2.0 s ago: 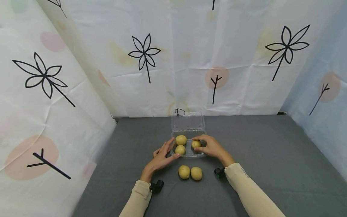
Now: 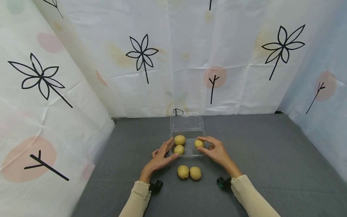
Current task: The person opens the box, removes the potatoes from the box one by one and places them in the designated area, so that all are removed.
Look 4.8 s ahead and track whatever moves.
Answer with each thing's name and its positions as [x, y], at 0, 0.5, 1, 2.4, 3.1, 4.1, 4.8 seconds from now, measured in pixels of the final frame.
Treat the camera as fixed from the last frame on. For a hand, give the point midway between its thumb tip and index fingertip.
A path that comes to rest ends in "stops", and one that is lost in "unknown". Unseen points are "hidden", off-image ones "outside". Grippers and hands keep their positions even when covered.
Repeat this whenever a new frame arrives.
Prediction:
small yellow potato: [199, 143] [201, 147] [205, 151] [206, 171] stops
right hand: [197, 145] [199, 148] [203, 152] [203, 172] stops

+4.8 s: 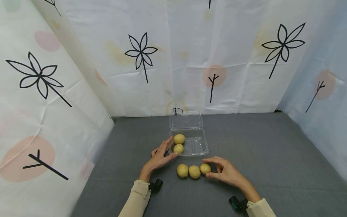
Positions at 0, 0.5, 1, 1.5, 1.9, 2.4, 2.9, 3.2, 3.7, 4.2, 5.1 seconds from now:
right hand: [204, 169] [205, 165] [201, 154] [190, 145] [186, 143] [181, 140] [178, 144] [177, 146] [176, 148] stops

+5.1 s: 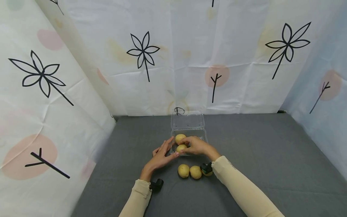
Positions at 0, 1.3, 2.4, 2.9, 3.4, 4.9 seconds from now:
yellow potato: [182, 149] [188, 148] [194, 164] [191, 176] [189, 183] [187, 187]
right hand: [178, 149] [186, 147] [190, 165] [188, 176] [186, 184] [184, 189]

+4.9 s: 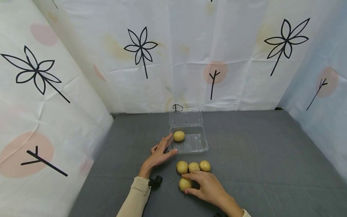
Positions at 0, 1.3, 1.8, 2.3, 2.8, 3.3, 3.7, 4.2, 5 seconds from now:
right hand: [183, 186] [187, 164] [188, 147] [185, 139] [185, 133] [183, 130] [179, 130] [178, 133] [177, 135]

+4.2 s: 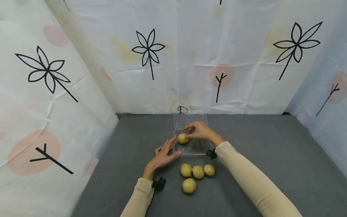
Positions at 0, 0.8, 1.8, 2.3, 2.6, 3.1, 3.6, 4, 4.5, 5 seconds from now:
large yellow potato: [183, 139] [183, 139] [184, 141] [184, 141] [184, 140] [187, 138] [193, 138] [194, 140] [198, 145] [204, 152]
right hand: [183, 135] [182, 137] [182, 141] [182, 140] [183, 140] [186, 139] [191, 138] [193, 140] [197, 146] [203, 153]

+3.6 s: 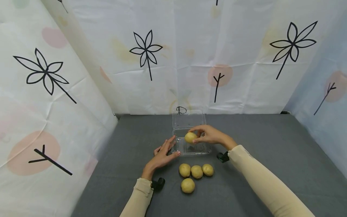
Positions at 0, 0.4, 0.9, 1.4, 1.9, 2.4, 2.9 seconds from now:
large yellow potato: [191, 138] [192, 139] [196, 145] [202, 152] [203, 162] [204, 175] [204, 183]
right hand: [190, 138] [191, 140] [195, 146] [201, 153] [202, 162] [202, 176] [202, 184]

